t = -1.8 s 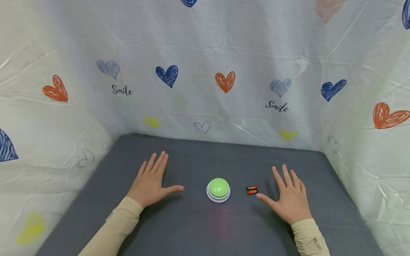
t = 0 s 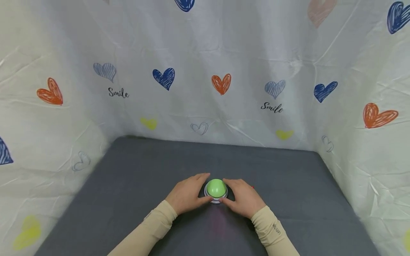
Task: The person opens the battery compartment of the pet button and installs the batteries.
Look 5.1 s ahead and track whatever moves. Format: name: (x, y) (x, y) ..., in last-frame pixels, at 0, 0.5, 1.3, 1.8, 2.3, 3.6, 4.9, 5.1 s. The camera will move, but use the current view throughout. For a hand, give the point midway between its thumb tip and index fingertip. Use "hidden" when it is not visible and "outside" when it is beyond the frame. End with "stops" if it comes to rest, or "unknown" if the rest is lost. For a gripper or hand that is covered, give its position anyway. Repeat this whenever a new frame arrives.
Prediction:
right hand: (209, 187) (209, 188) (209, 187) (208, 182) (208, 180) (206, 195) (202, 195) (203, 194)

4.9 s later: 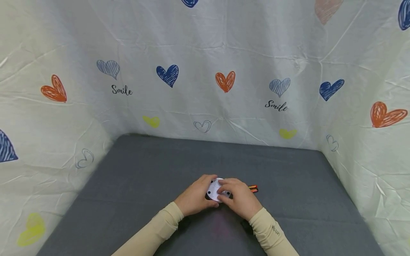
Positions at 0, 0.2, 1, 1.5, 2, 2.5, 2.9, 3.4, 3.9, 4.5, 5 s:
white battery cover: (218, 193) (218, 193) (217, 192) (217, 192) (216, 192) (216, 191) (215, 192) (216, 191) (215, 190) (237, 183) (271, 187)
right hand: (206, 193) (206, 193) (205, 192) (205, 192) (206, 192) (205, 194) (206, 194) (207, 194) (207, 193) (226, 184) (257, 187)

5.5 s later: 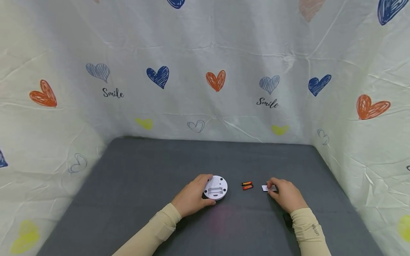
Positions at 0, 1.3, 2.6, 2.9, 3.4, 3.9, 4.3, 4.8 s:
orange and black battery: (248, 188) (245, 189) (214, 190) stops
right hand: (255, 188) (232, 186) (205, 187) (208, 185) (207, 186) (207, 183) (224, 175) (231, 181)

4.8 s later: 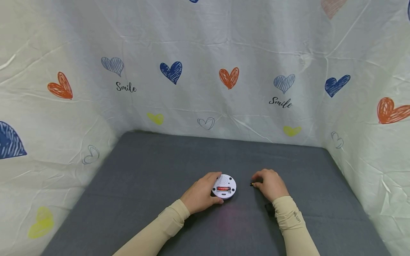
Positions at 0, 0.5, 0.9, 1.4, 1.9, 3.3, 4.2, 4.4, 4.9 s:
orange and black battery: (254, 184) (253, 183) (246, 180) (224, 185) (219, 190) (224, 190) stops
right hand: (240, 180) (238, 182) (233, 179) (210, 186) (208, 190) (208, 186) (210, 185) (213, 184) (240, 182)

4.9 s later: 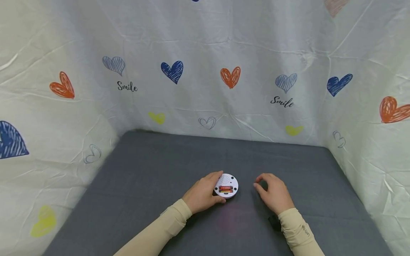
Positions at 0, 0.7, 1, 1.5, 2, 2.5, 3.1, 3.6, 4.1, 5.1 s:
white battery cover: (280, 189) (279, 189) (279, 189) (280, 189) (260, 185) (230, 183) (222, 190) (222, 189) (224, 189) (225, 190)
right hand: (241, 181) (262, 189) (265, 190) (266, 192) (249, 187) (223, 187) (213, 191) (213, 190) (215, 187) (216, 187)

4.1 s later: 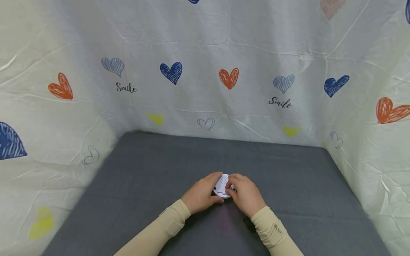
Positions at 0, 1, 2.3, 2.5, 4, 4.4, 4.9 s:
left hand: (211, 183) (211, 183) (208, 182) (208, 181) (210, 174) (209, 172) (209, 179)
right hand: (214, 187) (215, 188) (221, 184) (218, 184) (218, 178) (217, 180) (217, 174)

